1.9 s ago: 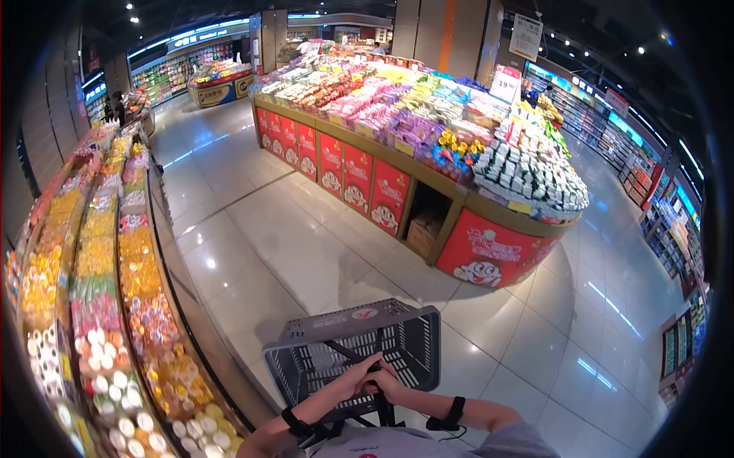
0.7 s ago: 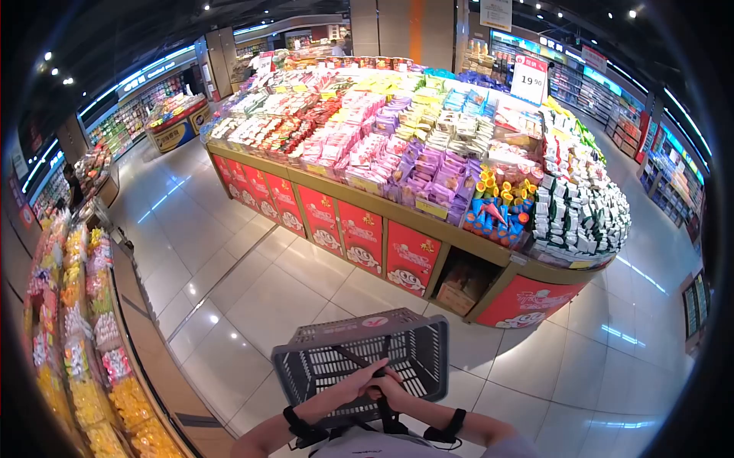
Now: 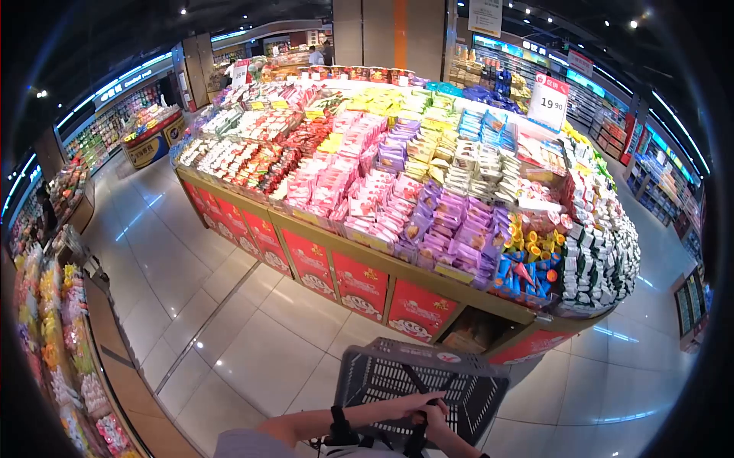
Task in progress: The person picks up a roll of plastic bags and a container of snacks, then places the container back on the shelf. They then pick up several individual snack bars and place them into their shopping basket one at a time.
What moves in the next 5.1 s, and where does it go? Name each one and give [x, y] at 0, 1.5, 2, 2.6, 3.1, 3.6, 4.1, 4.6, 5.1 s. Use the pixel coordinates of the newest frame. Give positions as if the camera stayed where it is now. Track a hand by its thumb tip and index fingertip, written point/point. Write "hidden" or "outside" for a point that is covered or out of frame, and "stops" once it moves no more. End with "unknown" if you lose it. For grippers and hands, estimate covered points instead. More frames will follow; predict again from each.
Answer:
gray shopping basket: [420, 395] [437, 383] [451, 392] [469, 393] [492, 397] [490, 402] [480, 391] [482, 398] [484, 396]
left hand: [443, 393]/[443, 411] [478, 376]/[480, 389] [492, 381]/[488, 396] [499, 377]/[496, 383] [507, 380]/[506, 387] [495, 377]/[493, 384] [510, 369]/[508, 378] [519, 365]/[517, 374] [510, 370]/[506, 376]
right hand: [415, 406]/[416, 409] [451, 386]/[444, 395] [468, 389]/[462, 395] [494, 382]/[491, 388] [515, 373]/[511, 379] [532, 374]/[518, 382] [514, 370]/[505, 379] [513, 369]/[503, 377] [505, 370]/[499, 378]

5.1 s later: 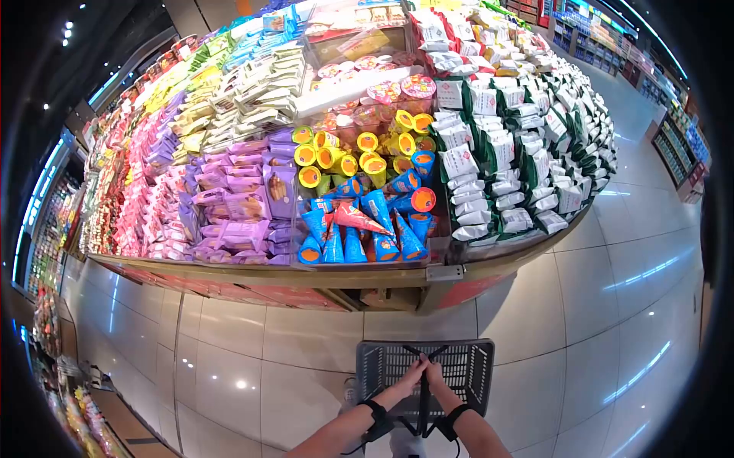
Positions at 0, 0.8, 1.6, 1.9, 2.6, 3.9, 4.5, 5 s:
gray shopping basket: [424, 378] [442, 359] [415, 330] stops
roll of plastic bags: [350, 88] [350, 88] [350, 88] [350, 88] [350, 88] [339, 43] [224, 72] [212, 89]
red cone-shaped snack: [358, 219] [358, 219] [358, 219] [358, 219] [356, 213] [335, 191] [304, 170] [304, 170]
left hand: [425, 359]/[428, 363] [423, 372]/[425, 375] [338, 286]/[341, 289] [292, 266]/[294, 269] [290, 246]/[295, 250] [317, 80]/[300, 71] [219, 103]/[212, 106] [206, 127]/[202, 125]
right hand: [422, 355]/[419, 367] [441, 340]/[449, 339] [413, 348]/[411, 352] [336, 235]/[342, 208] [344, 217]/[365, 203] [344, 185]/[353, 185] [308, 100]/[330, 79] [306, 93]/[324, 68]

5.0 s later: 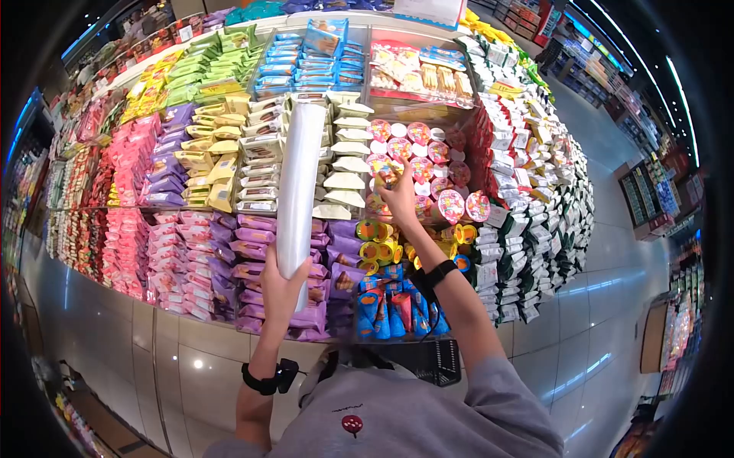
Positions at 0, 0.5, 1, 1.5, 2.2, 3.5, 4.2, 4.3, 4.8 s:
roll of plastic bags: [297, 195] [344, 195] [355, 188] [422, 213] [388, 258] [362, 255] [346, 259] [336, 242] [352, 186]
snack cup with yellow lid: [387, 171] [379, 192] [381, 199] stops
left hand: [308, 261]/[287, 242] [341, 262]/[321, 241] [356, 251]/[340, 230] [395, 270]/[391, 242] [396, 253]/[400, 243] [373, 240]/[374, 231] [352, 241]/[356, 233] [352, 238]/[353, 234] [356, 219]/[357, 206]
right hand: [379, 186]/[400, 160] [372, 209]/[386, 177] [378, 221]/[397, 180] [406, 242]/[409, 224] [383, 310]/[376, 295] [380, 326]/[369, 300] [362, 326]/[354, 304] [355, 315]/[360, 283] [362, 259]/[359, 250]

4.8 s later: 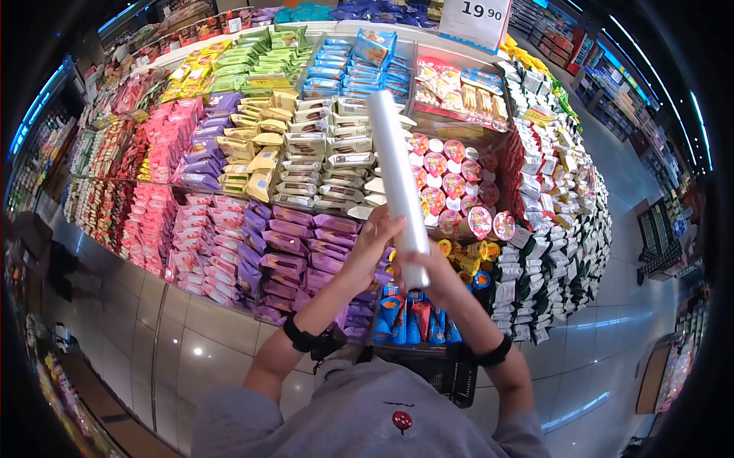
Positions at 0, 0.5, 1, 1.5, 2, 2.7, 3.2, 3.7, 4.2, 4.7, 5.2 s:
roll of plastic bags: [399, 189] [407, 98] [400, 74] [397, 74] [398, 80] stops
pale yellow snack bar pack: [259, 185] [259, 185] [259, 185] [259, 185] [259, 185] [259, 185] [259, 185] [257, 183] [260, 159] [263, 142] [273, 146]
left hand: [400, 220]/[399, 208] [363, 230]/[371, 227] [334, 233]/[341, 231] [329, 231]/[337, 230] [335, 234]/[342, 235] [267, 239]/[274, 236] [239, 201]/[240, 176] [247, 198]/[249, 174] [251, 162]/[249, 148] [254, 144]/[241, 137] [254, 142]/[244, 137]
right hand: [403, 256]/[398, 249] [397, 117]/[401, 125] [384, 89]/[393, 96] [384, 95]/[410, 90] [372, 118]/[381, 106] [304, 218]/[307, 218] [238, 204]/[246, 204] [245, 193]/[251, 196] [254, 187]/[262, 190] [258, 165]/[267, 153] [271, 148]/[280, 156]

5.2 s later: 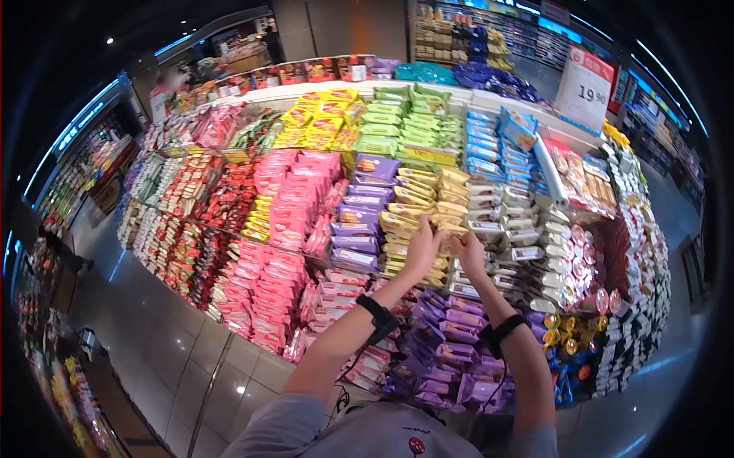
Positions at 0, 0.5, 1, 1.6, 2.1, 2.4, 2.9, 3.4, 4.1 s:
pale yellow snack bar pack: [451, 232] [450, 229] [448, 226] [448, 229] [451, 232] [452, 232] [451, 232] [450, 230] [438, 242]
left hand: [446, 231]/[429, 222] [445, 228]/[432, 220] [442, 221]/[431, 214] [442, 230]/[432, 220] [444, 244]/[433, 226] [441, 246]/[434, 221] [442, 247]/[429, 227] [443, 238]/[435, 229] [403, 257]/[412, 237]

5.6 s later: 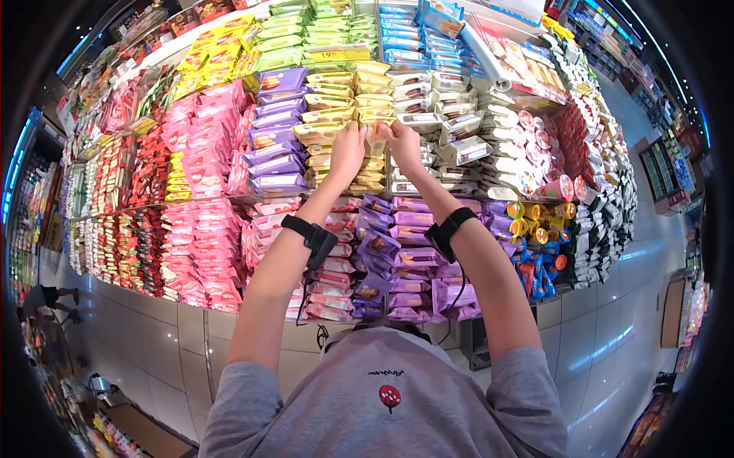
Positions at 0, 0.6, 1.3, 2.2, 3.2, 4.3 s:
white snack bar pack: [466, 151] [466, 151] [466, 151] [464, 132] [459, 126] [459, 126]
left hand: [366, 127]/[356, 133] [365, 137]/[349, 144] [359, 143]/[350, 147] [360, 136]/[350, 143] [359, 142]/[353, 146] [357, 137]/[352, 146]
right hand: [382, 127]/[389, 133] [377, 125]/[385, 136] [437, 141]/[440, 141] [449, 143]/[460, 134] [381, 162]/[373, 151] [376, 150]/[368, 132]

